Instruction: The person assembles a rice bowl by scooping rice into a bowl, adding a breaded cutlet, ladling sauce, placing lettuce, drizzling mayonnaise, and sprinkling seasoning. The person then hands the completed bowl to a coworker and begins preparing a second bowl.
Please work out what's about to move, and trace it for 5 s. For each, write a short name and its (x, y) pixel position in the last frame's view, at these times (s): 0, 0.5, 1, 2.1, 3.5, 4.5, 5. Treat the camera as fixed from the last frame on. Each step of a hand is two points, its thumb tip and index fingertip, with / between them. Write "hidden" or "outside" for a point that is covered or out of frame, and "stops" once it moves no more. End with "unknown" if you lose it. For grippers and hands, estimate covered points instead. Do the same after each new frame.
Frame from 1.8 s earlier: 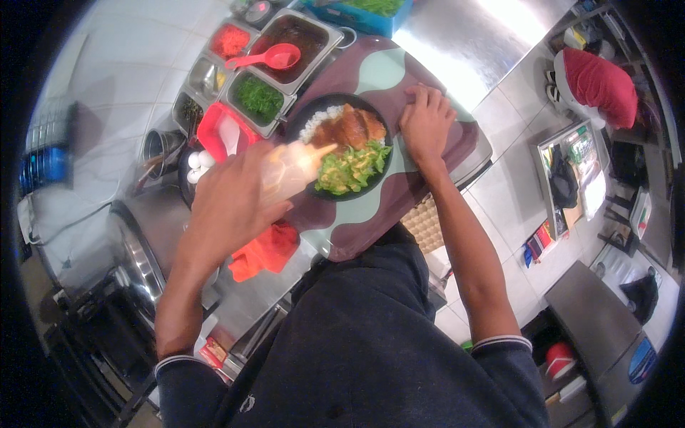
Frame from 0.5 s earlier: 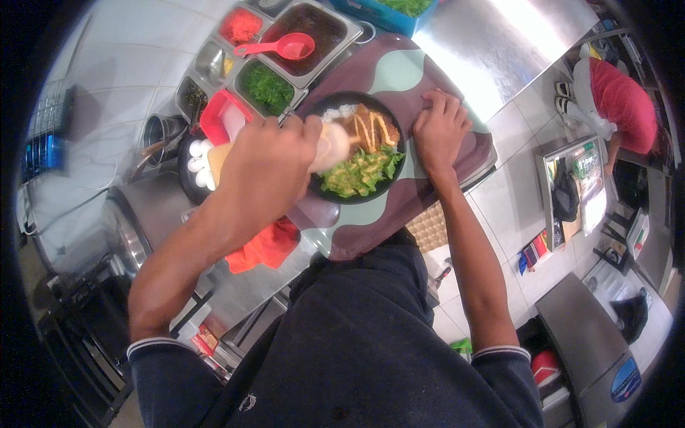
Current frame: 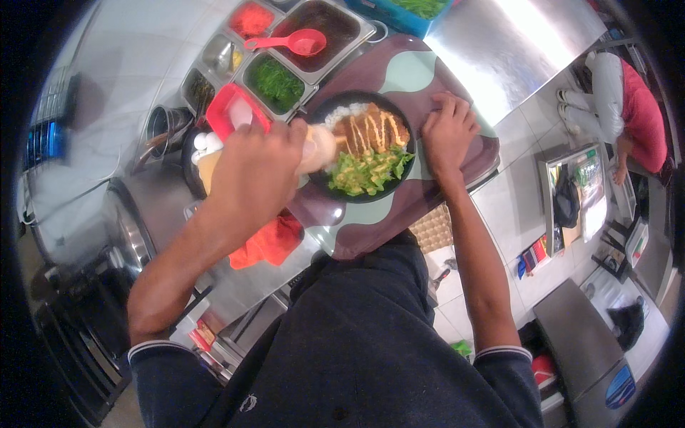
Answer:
mayonnaise squeeze bottle: (287, 155) (267, 173) (251, 180) outside outside hidden hidden
metal seasoning shaker with pink label: hidden hidden hidden hidden (312, 135) (354, 187) (346, 185)
left hand: (284, 168)/(289, 137) (270, 182)/(274, 156) (262, 194)/(261, 157) outside (283, 173)/(329, 145) (351, 204)/(350, 160) (343, 203)/(339, 163)
right hand: (439, 113)/(439, 99) (441, 113)/(441, 98) (440, 112)/(441, 98) (434, 123)/(440, 107) (399, 192)/(421, 130) (465, 143)/(475, 121) (452, 127)/(460, 112)

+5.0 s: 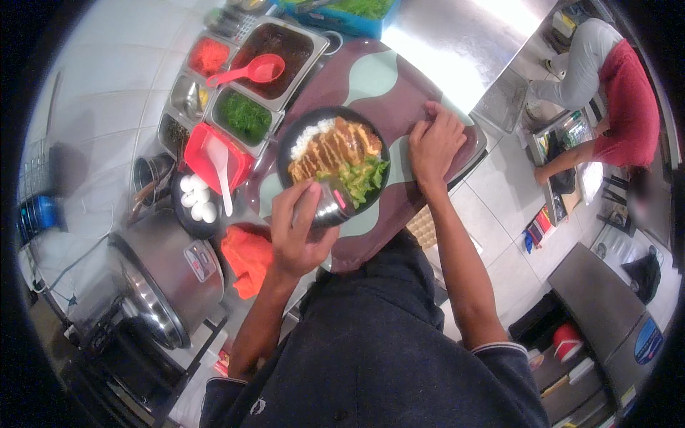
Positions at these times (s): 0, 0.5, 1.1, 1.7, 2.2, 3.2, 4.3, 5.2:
metal seasoning shaker with pink label: (330, 203) (307, 220) (324, 182) (325, 157) (301, 175) (272, 200) (240, 24) (232, 25)
left hand: (330, 222)/(316, 186) (314, 236)/(291, 206) (331, 194)/(305, 157) (334, 175)/(315, 133) (313, 188)/(288, 149) (286, 208)/(251, 180) (245, 21)/(229, 26) (259, 153)/(259, 138)

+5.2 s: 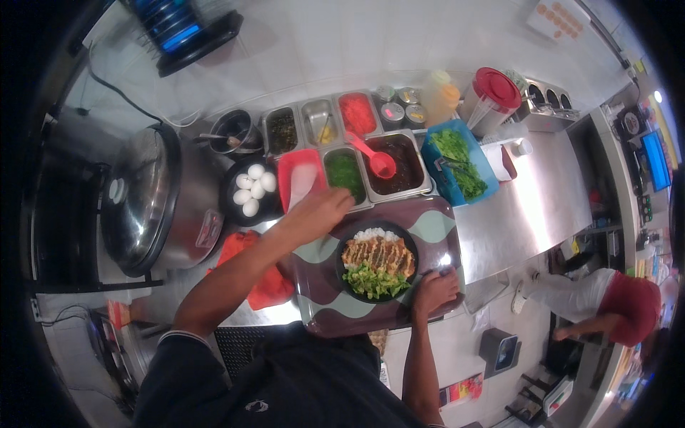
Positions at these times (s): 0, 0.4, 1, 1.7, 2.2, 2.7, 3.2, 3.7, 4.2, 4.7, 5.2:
small metal tongs: (348, 208) (320, 192) (322, 167) (325, 169) (313, 177) (312, 176) (312, 177) (314, 173) (313, 174) (315, 178) (350, 246)
left hand: (338, 213)/(347, 204) (306, 193)/(307, 184) (312, 175)/(313, 169) (306, 177)/(307, 168) (292, 183)/(297, 174) (291, 180)/(298, 170) (294, 180)/(299, 173) (292, 183)/(297, 176) (292, 181)/(297, 175) (295, 183)/(299, 177) (325, 247)/(330, 237)

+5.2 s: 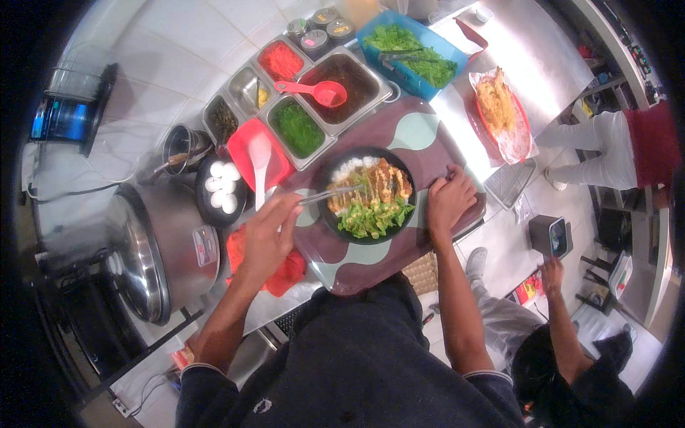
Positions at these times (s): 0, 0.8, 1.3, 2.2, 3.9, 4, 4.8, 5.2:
small metal tongs: (324, 195) (332, 199) (338, 200) (279, 143) hidden hidden hidden hidden
black bowl of rice, cutlet and lettuce: (367, 195) (367, 195) (367, 195) (367, 195) (384, 192) (380, 199) (380, 199) (376, 210)
maroon serving tray with mint waves: (378, 197) (378, 197) (378, 197) (378, 197) (378, 197) (378, 197) (366, 201) (365, 205)
left hand: (297, 208)/(297, 196) (313, 215)/(314, 201) (315, 212)/(314, 201) (265, 159)/(261, 151) (322, 261)/(315, 252) (321, 261)/(312, 253) (305, 257)/(298, 248) (297, 259)/(289, 251)
right hand: (446, 181)/(453, 168) (447, 180)/(454, 167) (446, 180)/(453, 167) (443, 179)/(453, 168) (431, 209)/(427, 214) (439, 207)/(438, 209) (445, 178)/(460, 166) (446, 171)/(454, 171)

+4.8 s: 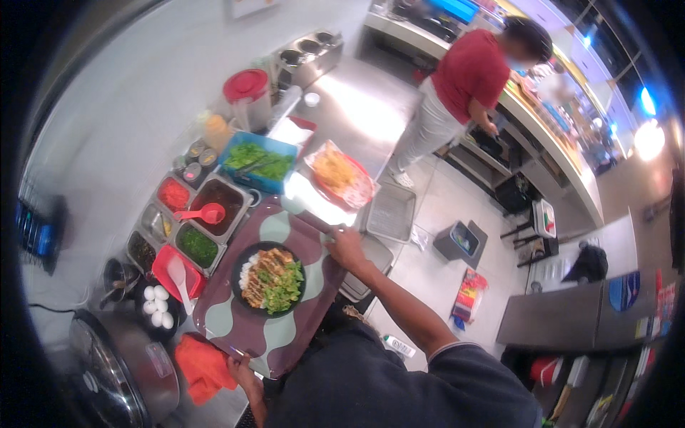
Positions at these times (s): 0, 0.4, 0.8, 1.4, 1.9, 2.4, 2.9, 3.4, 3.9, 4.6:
black bowl of rice, cutlet and lettuce: (269, 279) (271, 283) (303, 263) (375, 151) (380, 97) (379, 91) (374, 97) stops
maroon serving tray with mint waves: (272, 288) (271, 291) (295, 278) (357, 182) (367, 128) (365, 116) stops
left hand: (247, 354)/(238, 348) (241, 356)/(231, 352) (246, 338)/(234, 331) (293, 219)/(280, 212) (317, 150)/(305, 146) (336, 135)/(319, 137) (347, 149)/(339, 151) (331, 181)/(331, 183) (270, 282)/(275, 278) outside/(248, 427)
right hand: (325, 244)/(331, 230) (320, 238)/(328, 236) (369, 224)/(376, 224) (429, 148)/(435, 154) (440, 126)/(439, 132) (402, 131)/(399, 138) (402, 129)/(400, 137) (395, 130)/(399, 129) (396, 159)/(392, 149) (322, 329)/(321, 321)

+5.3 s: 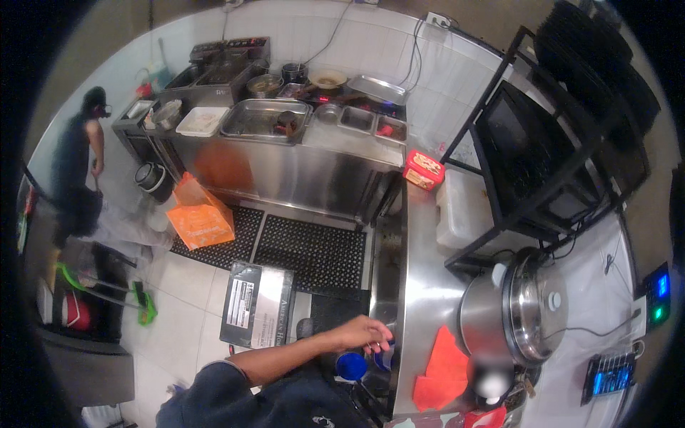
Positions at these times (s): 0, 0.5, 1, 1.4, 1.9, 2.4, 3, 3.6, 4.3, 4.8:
flat steel tray: (378, 89) (378, 89) (378, 89) (378, 89) (378, 89) (378, 89) (379, 76) (375, 87) (350, 81) (323, 88)
left hand: (383, 336)/(389, 337) (243, 257)/(248, 256) (253, 267)/(259, 266) (325, 179)/(327, 182) (346, 160)/(346, 164) (338, 101)/(336, 105) (346, 84)/(345, 83) (336, 93)/(337, 94) (320, 95)/(318, 93) (292, 117)/(288, 121)
right hand: (397, 379)/(404, 377) (391, 359)/(404, 354) (387, 321)/(391, 320) (405, 266)/(402, 265) (418, 170)/(413, 175) (396, 149)/(394, 152) (383, 146)/(381, 147) (380, 168)/(380, 167) (396, 182)/(397, 185) (380, 155)/(380, 159)

